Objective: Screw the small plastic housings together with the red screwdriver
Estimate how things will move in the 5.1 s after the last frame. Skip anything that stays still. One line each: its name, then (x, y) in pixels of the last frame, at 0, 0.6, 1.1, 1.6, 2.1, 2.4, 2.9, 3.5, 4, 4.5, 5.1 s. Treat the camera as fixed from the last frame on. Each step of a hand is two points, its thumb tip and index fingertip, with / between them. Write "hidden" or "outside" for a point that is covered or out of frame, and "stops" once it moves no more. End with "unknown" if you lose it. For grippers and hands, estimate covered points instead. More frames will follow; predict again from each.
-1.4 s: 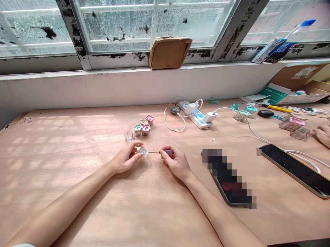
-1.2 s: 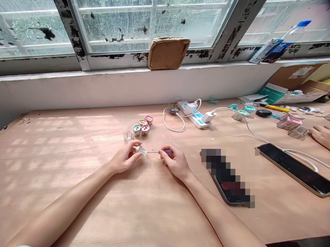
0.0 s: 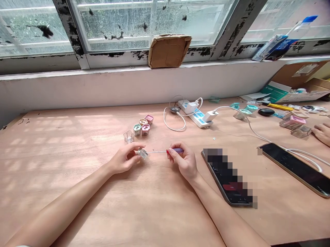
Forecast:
red and purple screwdriver: (169, 151) (167, 152) (168, 154) (168, 154) (173, 150) (169, 153) (168, 154) (168, 154) (169, 154) (168, 154) (178, 147)
small cream plastic housing insert: (142, 153) (143, 156) (144, 160) (144, 161) (143, 158) (144, 158) (144, 159) (144, 160) (145, 160) (145, 161) (142, 154)
left hand: (141, 156)/(145, 148) (140, 158)/(146, 151) (142, 162)/(146, 159) (142, 164)/(146, 162) (142, 162)/(145, 159) (142, 162)/(144, 159) (142, 162)/(145, 159) (143, 162)/(146, 160) (142, 163)/(146, 159) (142, 164)/(146, 162) (142, 156)/(143, 154)
right hand: (168, 148)/(171, 151) (166, 149)/(169, 152) (166, 150)/(171, 153) (167, 151)/(171, 154) (173, 146)/(177, 149) (169, 149)/(173, 153) (168, 150)/(171, 154) (168, 150)/(172, 154) (168, 150)/(172, 154) (168, 150)/(172, 154) (178, 143)/(181, 146)

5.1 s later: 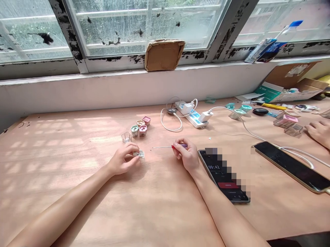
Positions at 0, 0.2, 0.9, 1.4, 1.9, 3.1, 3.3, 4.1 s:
small cream plastic housing insert: (139, 154) (139, 152) (148, 144) stops
left hand: (139, 156)/(140, 154) (140, 153)/(139, 151) (151, 145)/(146, 143) (152, 145)/(148, 144) stops

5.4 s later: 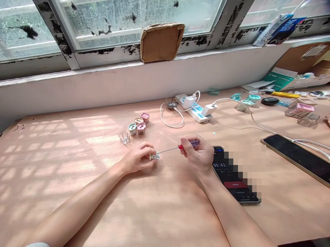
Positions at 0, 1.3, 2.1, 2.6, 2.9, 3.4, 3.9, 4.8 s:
red and purple screwdriver: (180, 147) (177, 149) (174, 148) stops
small cream plastic housing insert: (155, 156) (155, 158) (151, 154) (149, 152) stops
left hand: (154, 160)/(156, 156) (155, 161)/(157, 159) (152, 156)/(155, 150) (150, 154)/(153, 149) stops
right hand: (181, 137)/(183, 144) (175, 147)/(179, 148) (172, 147)/(179, 151) (172, 147)/(176, 148) (172, 146)/(178, 150) (172, 147)/(174, 148) (171, 145)/(178, 151) (171, 147)/(173, 148)

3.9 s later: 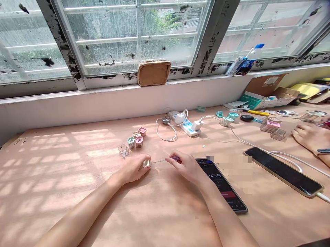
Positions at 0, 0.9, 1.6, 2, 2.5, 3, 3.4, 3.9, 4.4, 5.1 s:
red and purple screwdriver: (168, 160) (167, 160) (166, 159) (168, 156) (174, 153) (172, 154) (170, 155) (168, 156) stops
small cream plastic housing insert: (147, 163) (146, 163) (146, 163) (145, 163) (123, 142) (123, 148) stops
left hand: (147, 166)/(150, 160) (147, 166)/(150, 160) (147, 166)/(150, 160) (147, 167)/(150, 160) (127, 143)/(126, 137) (126, 150)/(121, 148) (126, 152)/(122, 147) (125, 152)/(123, 148) (125, 152)/(122, 149) (124, 150)/(124, 145)
right hand: (166, 157)/(172, 162) (166, 159)/(168, 160) (164, 156)/(168, 159) (168, 151)/(171, 155) (174, 149)/(177, 153) (172, 149)/(174, 153) (168, 150)/(172, 154) (167, 151)/(170, 155) stops

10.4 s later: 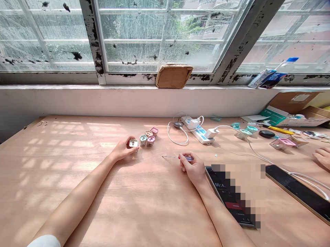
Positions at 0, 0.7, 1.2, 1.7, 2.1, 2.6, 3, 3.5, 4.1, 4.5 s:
red and purple screwdriver: (179, 157) (179, 157) (186, 155) (185, 159) (180, 159) (170, 159) (168, 160) (171, 163) (171, 162) (173, 159)
left hand: (138, 148)/(135, 143) (140, 150)/(136, 142) (138, 147)/(136, 136) (133, 143)/(135, 135) stops
right hand: (179, 154)/(181, 157) (180, 154)/(181, 157) (188, 151)/(189, 155) (188, 151)/(186, 156) (185, 152)/(182, 158) (174, 153)/(172, 158) (171, 154)/(169, 158) (173, 155)/(173, 162) (172, 154)/(174, 160) (172, 154)/(175, 156)

